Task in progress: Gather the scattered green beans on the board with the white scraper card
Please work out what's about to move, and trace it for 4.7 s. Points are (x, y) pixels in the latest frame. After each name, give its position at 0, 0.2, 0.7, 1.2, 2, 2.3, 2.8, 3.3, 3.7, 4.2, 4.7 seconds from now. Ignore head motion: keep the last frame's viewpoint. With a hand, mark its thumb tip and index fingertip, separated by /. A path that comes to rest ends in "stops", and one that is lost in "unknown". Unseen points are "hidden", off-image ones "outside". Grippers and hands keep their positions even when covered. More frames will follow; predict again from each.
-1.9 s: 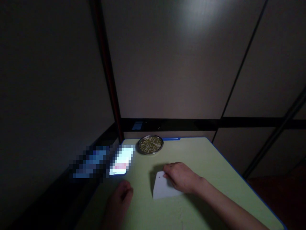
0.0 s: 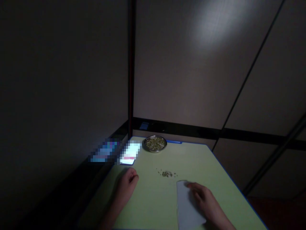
white scraper card: (189, 204) (183, 204) (169, 203) (158, 198) (154, 177) (158, 175) (148, 172) (146, 180) (145, 194) (144, 208) (144, 209)
left hand: (137, 177)/(135, 179) (137, 176)/(134, 179) (136, 177)/(134, 179) (123, 173)/(120, 175) (143, 165)/(143, 172) (157, 171)/(160, 163) (151, 167)/(147, 165) (152, 176)/(147, 173) (151, 188)/(146, 184) (151, 200)/(145, 194) (151, 202)/(146, 196)
right hand: (192, 192)/(186, 188) (188, 193)/(182, 188) (175, 190)/(169, 186) (163, 185)/(156, 180) (166, 177)/(168, 180) (163, 173)/(167, 180) (203, 190)/(200, 189) (202, 193)/(199, 192) stops

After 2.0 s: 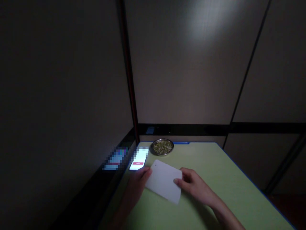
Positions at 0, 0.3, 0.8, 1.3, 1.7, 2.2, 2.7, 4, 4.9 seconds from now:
white scraper card: (164, 181) (167, 179) (158, 176) (157, 185) (157, 199) (158, 213) (158, 214) (157, 215) (153, 220)
left hand: (151, 171)/(152, 177) (166, 175)/(168, 166) (160, 171)/(156, 170) (162, 180)/(157, 178) (163, 192)/(157, 189) (164, 205)/(158, 199) (164, 206)/(159, 201) (162, 207)/(156, 203) (157, 214)/(150, 209)
right hand: (175, 181)/(178, 183) (172, 177)/(177, 184) (216, 190)/(213, 190) (216, 194)/(213, 193) stops

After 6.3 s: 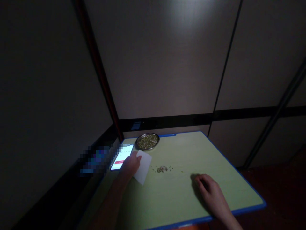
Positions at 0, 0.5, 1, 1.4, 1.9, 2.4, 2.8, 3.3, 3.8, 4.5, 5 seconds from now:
white scraper card: (142, 167) (162, 166) (169, 170) (168, 166) (177, 165) (205, 153) (201, 159) (197, 167) (197, 175) (197, 183) (197, 179)
small pile of loose green beans: (163, 169) (170, 171) (178, 178) stops
left hand: (140, 156)/(138, 156) (162, 156)/(161, 156) (170, 159)/(168, 159) (168, 158)/(170, 156) (173, 159)/(167, 166) (145, 161)/(145, 165) (142, 164)/(142, 169) stops
right hand: (198, 181)/(195, 182) (198, 181)/(195, 182) (200, 178)/(197, 180) (203, 168)/(200, 162) (188, 159)/(188, 161) (199, 145)/(204, 145) (195, 149)/(203, 152) (190, 157)/(198, 160) (189, 165)/(198, 167) (189, 172)/(198, 173) (189, 168)/(198, 171)

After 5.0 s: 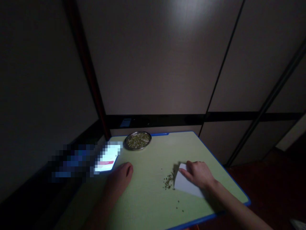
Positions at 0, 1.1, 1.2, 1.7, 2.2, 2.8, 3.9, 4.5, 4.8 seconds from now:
white scraper card: (188, 180) (187, 181) (188, 181) (187, 182) (186, 179) (183, 179) (179, 178) (174, 183) (174, 191)
right hand: (182, 169)/(189, 171) (181, 169)/(190, 172) (182, 169)/(190, 172) (181, 170)/(190, 173) (180, 168)/(189, 171) (176, 170)/(185, 171) (172, 170)/(180, 170) (165, 177)/(175, 173) (164, 184)/(174, 178)

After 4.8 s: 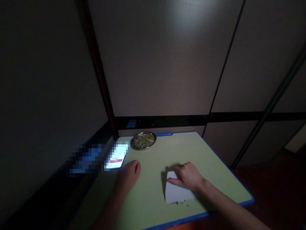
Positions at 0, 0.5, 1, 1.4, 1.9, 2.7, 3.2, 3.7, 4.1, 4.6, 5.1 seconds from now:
white scraper card: (179, 187) (181, 195) (182, 200) (182, 201) (184, 200) (200, 172) (195, 171) (190, 169) (187, 171) (184, 174) (180, 174)
right hand: (169, 181)/(178, 176) (170, 188)/(179, 182) (169, 193)/(178, 186) (169, 193)/(178, 186) (172, 191)/(182, 185) (194, 160)/(201, 163) (193, 158)/(199, 163) (186, 156)/(193, 160) (184, 157)/(189, 160) (183, 162)/(183, 163) (178, 162)/(179, 163)

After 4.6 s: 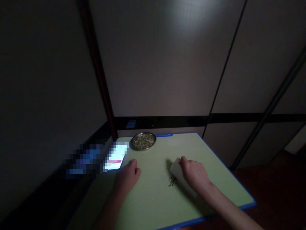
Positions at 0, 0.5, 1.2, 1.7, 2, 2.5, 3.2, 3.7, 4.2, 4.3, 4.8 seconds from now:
white scraper card: (184, 175) (180, 175) (173, 170) (175, 169) (179, 169) (186, 167) (173, 157) (167, 155) (177, 158) (178, 159) (176, 153)
right hand: (183, 163)/(183, 164) (178, 163)/(179, 164) (174, 161)/(174, 161) (174, 160)/(174, 160) (177, 157)/(179, 158) (185, 155)/(188, 156) (174, 146)/(174, 146) (172, 147)/(171, 140) (182, 150)/(180, 145) (183, 150)/(182, 146) (175, 142)/(179, 142)

